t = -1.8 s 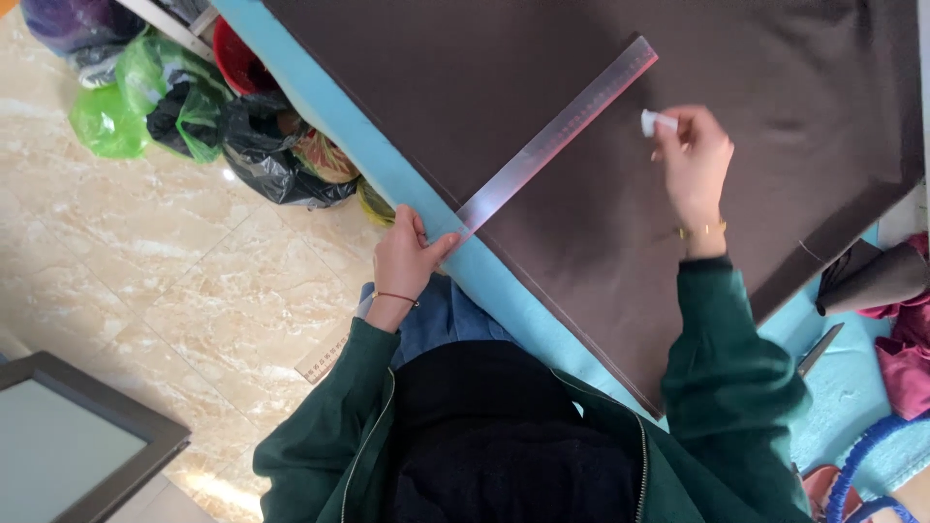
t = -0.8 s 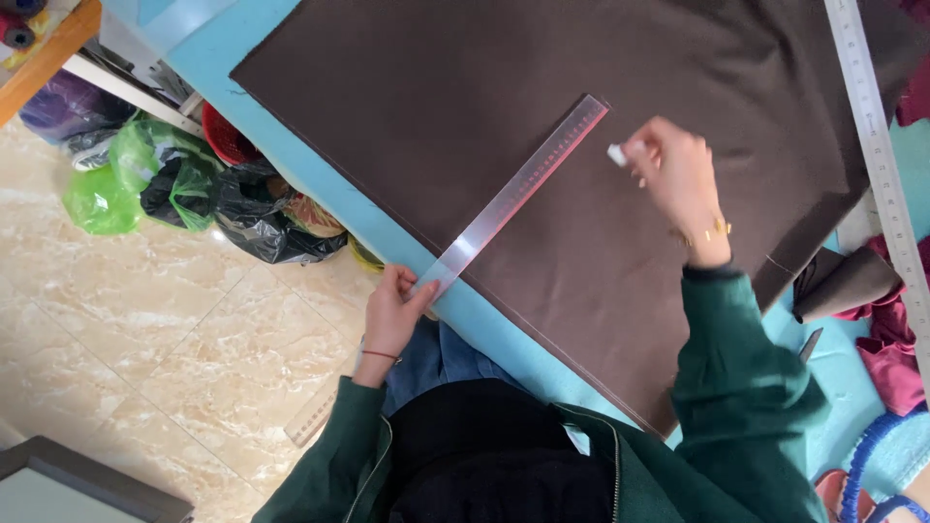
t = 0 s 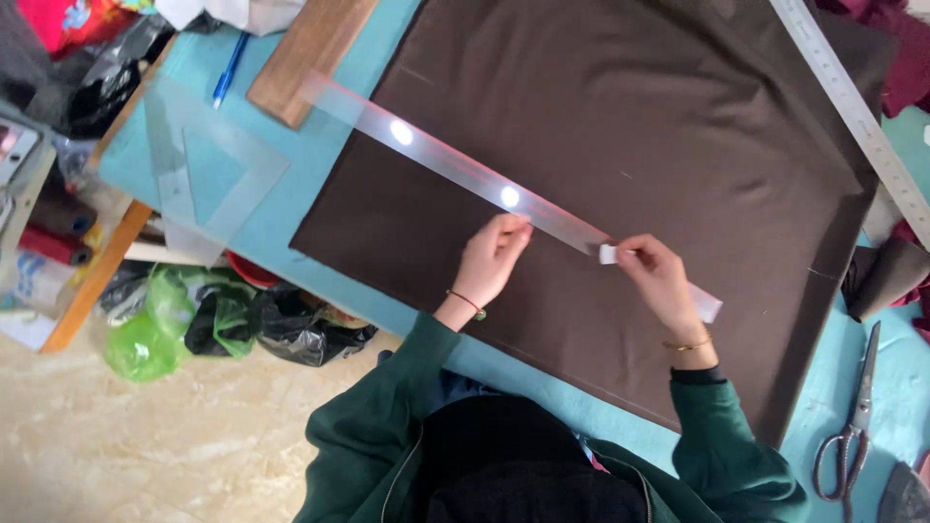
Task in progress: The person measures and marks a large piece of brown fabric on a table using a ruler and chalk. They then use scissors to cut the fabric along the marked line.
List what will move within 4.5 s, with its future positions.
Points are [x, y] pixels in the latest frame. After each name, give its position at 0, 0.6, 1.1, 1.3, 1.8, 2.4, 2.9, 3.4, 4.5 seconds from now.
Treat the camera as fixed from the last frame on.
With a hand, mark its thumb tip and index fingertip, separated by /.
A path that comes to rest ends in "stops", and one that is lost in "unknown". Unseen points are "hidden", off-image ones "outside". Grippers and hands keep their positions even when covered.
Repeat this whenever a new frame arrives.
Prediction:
clear ruler with red edge: [509, 198] [567, 166] [544, 152] [548, 147] [550, 144] [550, 146] [543, 139] [466, 120] [674, 196]
white tailor's chalk: [609, 254] [645, 188] [711, 218] [718, 216] [714, 210] [707, 211] [529, 103] [428, 74] [803, 294]
left hand: [526, 230]/[527, 218] [446, 113]/[408, 76] [442, 95]/[401, 66] [444, 91]/[403, 65] [446, 94]/[404, 68] [477, 109]/[440, 98] [537, 167]/[512, 125] [539, 195]/[522, 156] [627, 262]/[633, 200]
right hand: [619, 253]/[617, 250] [654, 185]/[651, 188] [720, 225]/[715, 227] [727, 224]/[724, 224] [723, 216]/[721, 218] [717, 219]/[715, 218] [536, 108]/[536, 98] [433, 76]/[430, 75] [808, 301]/[805, 305]

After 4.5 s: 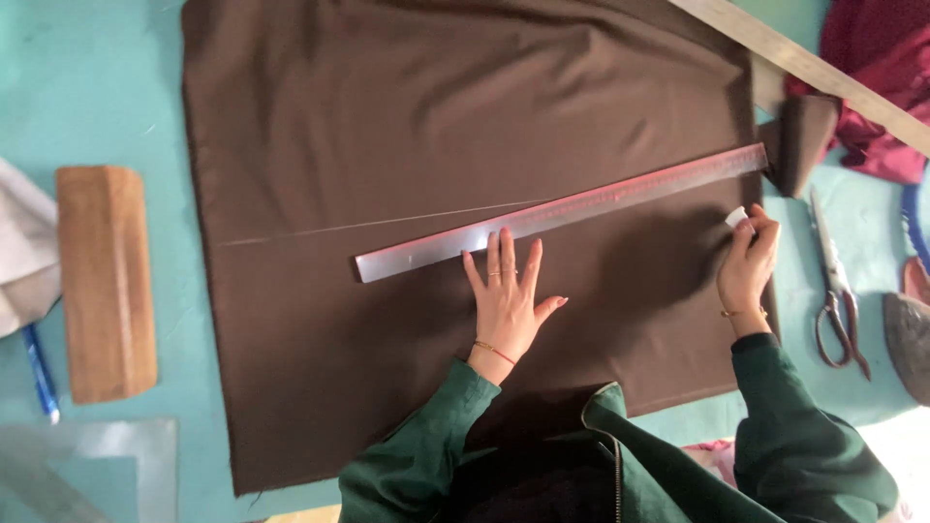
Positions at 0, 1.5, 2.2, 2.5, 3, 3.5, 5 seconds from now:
white tailor's chalk: [737, 218] [748, 200] [745, 200] [749, 200] [748, 200] [643, 185] [682, 193]
left hand: [563, 297]/[534, 241] [546, 279]/[522, 224] [548, 280]/[525, 224] [547, 282]/[529, 224] [548, 283]/[529, 225] [550, 283]/[526, 226] [597, 260]/[563, 222]
right hand: [745, 224]/[744, 227] [763, 210]/[759, 210] [761, 208]/[756, 207] [762, 204]/[761, 205] [760, 206]/[758, 208] [657, 189]/[656, 188] [689, 189]/[698, 191]

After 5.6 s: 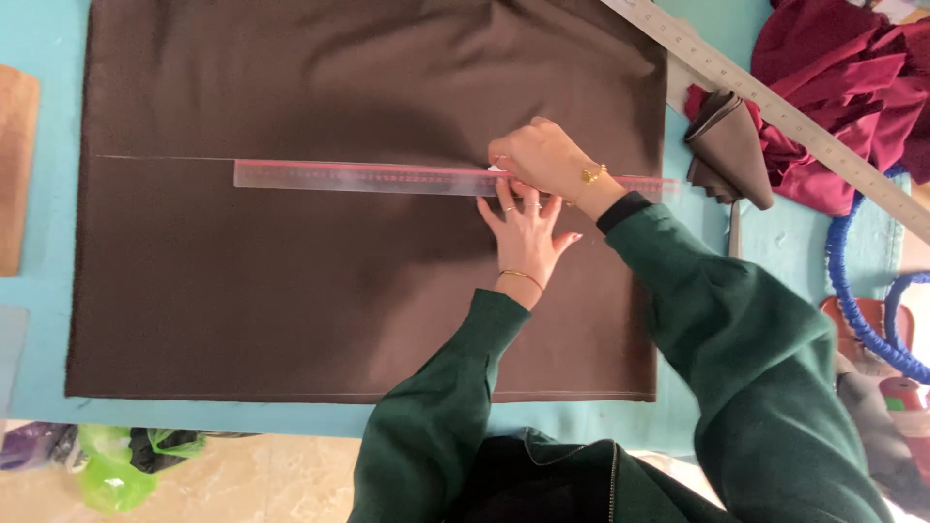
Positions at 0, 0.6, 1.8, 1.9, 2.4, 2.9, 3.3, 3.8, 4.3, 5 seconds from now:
clear ruler with red edge: [456, 182] [492, 175] [493, 176] [476, 179] [474, 192] [728, 113] [734, 160] [792, 253] stops
white tailor's chalk: [496, 169] [604, 165] [639, 193] [626, 196] [639, 204] [771, 191] [772, 239] [775, 272] stops
large tailor's scissors: [735, 235] [735, 235] [735, 235] [735, 235] [735, 235] [735, 235] [735, 235] [824, 404] [817, 408] [797, 377]
left hand: [574, 235]/[554, 196] [633, 233]/[617, 193] [633, 242]/[624, 197] [635, 267]/[626, 222] [535, 387]/[522, 350] [525, 415]/[522, 376] [509, 438]/[513, 400] [504, 461]/[517, 421] [497, 482]/[517, 444] [489, 466]/[509, 428]
right hand: [503, 170]/[507, 166] [612, 160]/[611, 160] [646, 190]/[650, 183] [635, 196]/[641, 188] [649, 206]/[646, 205] [780, 191]/[787, 199] [781, 243]/[783, 248] [711, 374]/[753, 362] [719, 381]/[749, 354] [706, 370]/[744, 344]

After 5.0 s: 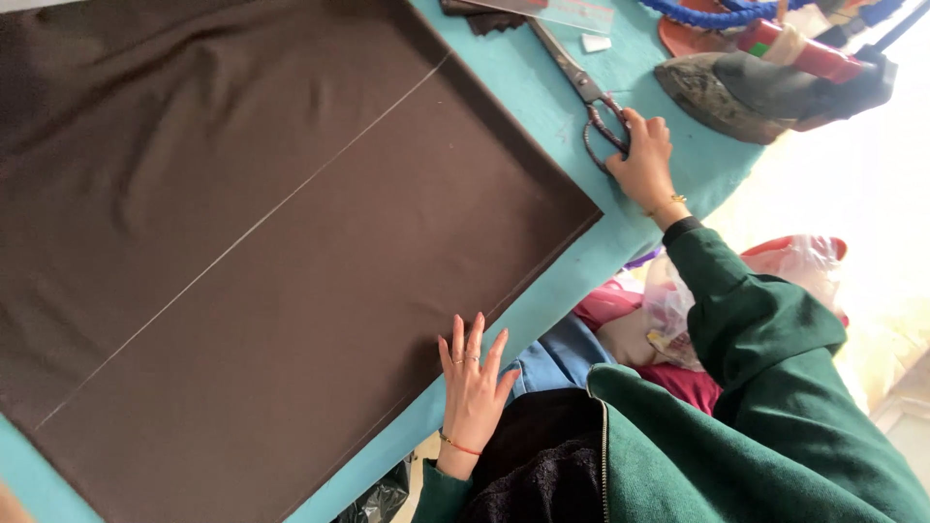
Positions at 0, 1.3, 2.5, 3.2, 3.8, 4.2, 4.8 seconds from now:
large tailor's scissors: [587, 90] [711, 122] [696, 128] [688, 128] [689, 137] [684, 135] [671, 144]
left hand: [519, 370]/[506, 330] [599, 228]/[609, 221] [612, 206]/[615, 204] [611, 205]/[617, 205] [611, 207]/[615, 208] stops
right hand: [614, 156]/[623, 111] [750, 97]/[728, 121] [723, 117]/[669, 142] [716, 115]/[670, 137] [741, 103]/[680, 134] [711, 120]/[665, 143] [700, 124]/[652, 150]

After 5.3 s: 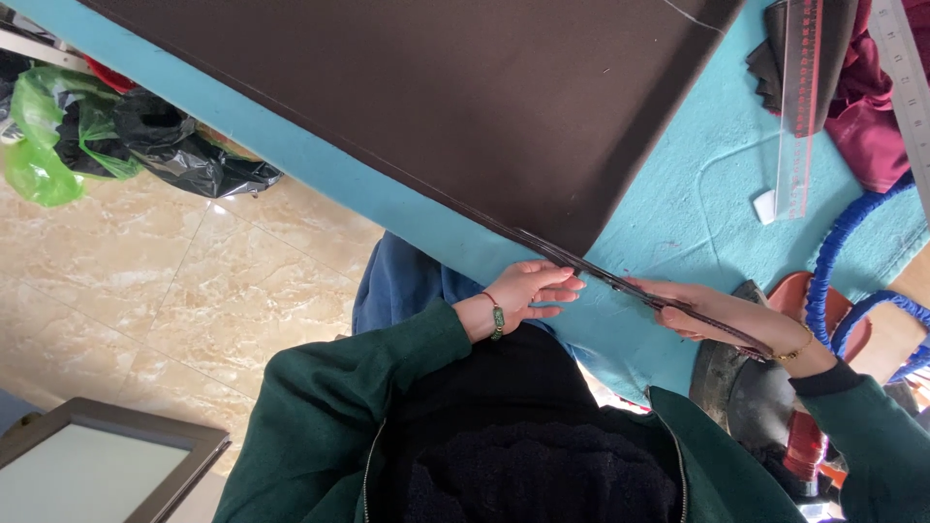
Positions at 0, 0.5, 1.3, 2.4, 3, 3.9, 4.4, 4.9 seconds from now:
large tailor's scissors: [639, 295] [634, 291] [610, 279] [576, 258] [556, 249] [520, 230] [490, 213] [458, 198]
left hand: [572, 268]/[567, 277] [522, 249]/[529, 250] [521, 242]/[526, 245] [521, 245]/[528, 246] [514, 245]/[520, 246] [427, 187]/[437, 193] stops
right hand: [662, 312]/[626, 282] [654, 316]/[620, 277] [625, 288]/[595, 267] [583, 267]/[568, 251] [555, 250]/[542, 251] [527, 235]/[536, 261] [493, 216]/[506, 246] [451, 199]/[472, 224]

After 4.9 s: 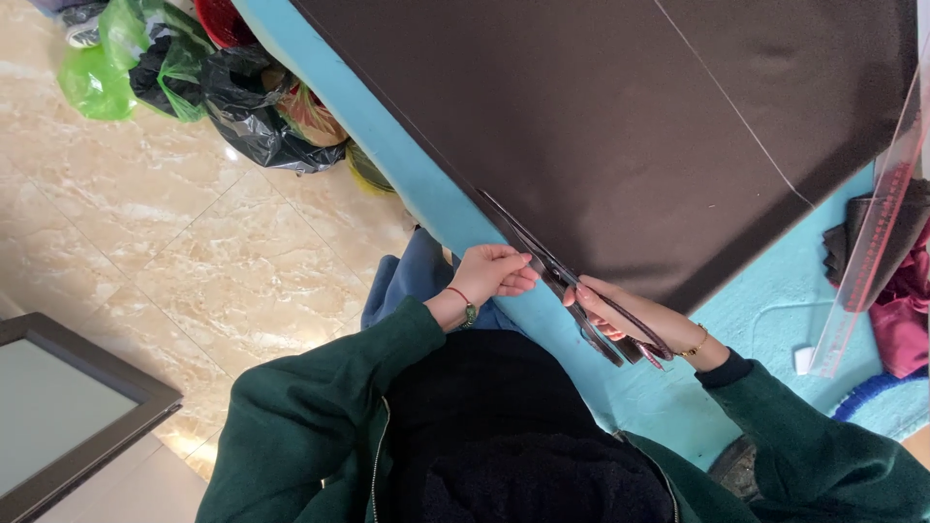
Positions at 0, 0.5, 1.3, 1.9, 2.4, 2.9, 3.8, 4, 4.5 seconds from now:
large tailor's scissors: [570, 280] [558, 269] [522, 231] [518, 234] [494, 202] [490, 195] [461, 158] [450, 151] [432, 133]
left hand: [528, 259]/[532, 262] [528, 260]/[533, 260] [526, 264]/[533, 264] [460, 221]/[468, 223] [417, 137]/[418, 140] [417, 127]/[422, 139] [414, 126]/[418, 138] [415, 127]/[417, 138] [417, 134]/[419, 144]
right hand: [570, 284]/[568, 304] [557, 266]/[568, 298] [521, 226]/[533, 259] [523, 231]/[517, 256] [508, 202]/[482, 208] [504, 199]/[483, 204] [463, 156]/[456, 186] [453, 147]/[450, 183] [431, 130]/[445, 170]

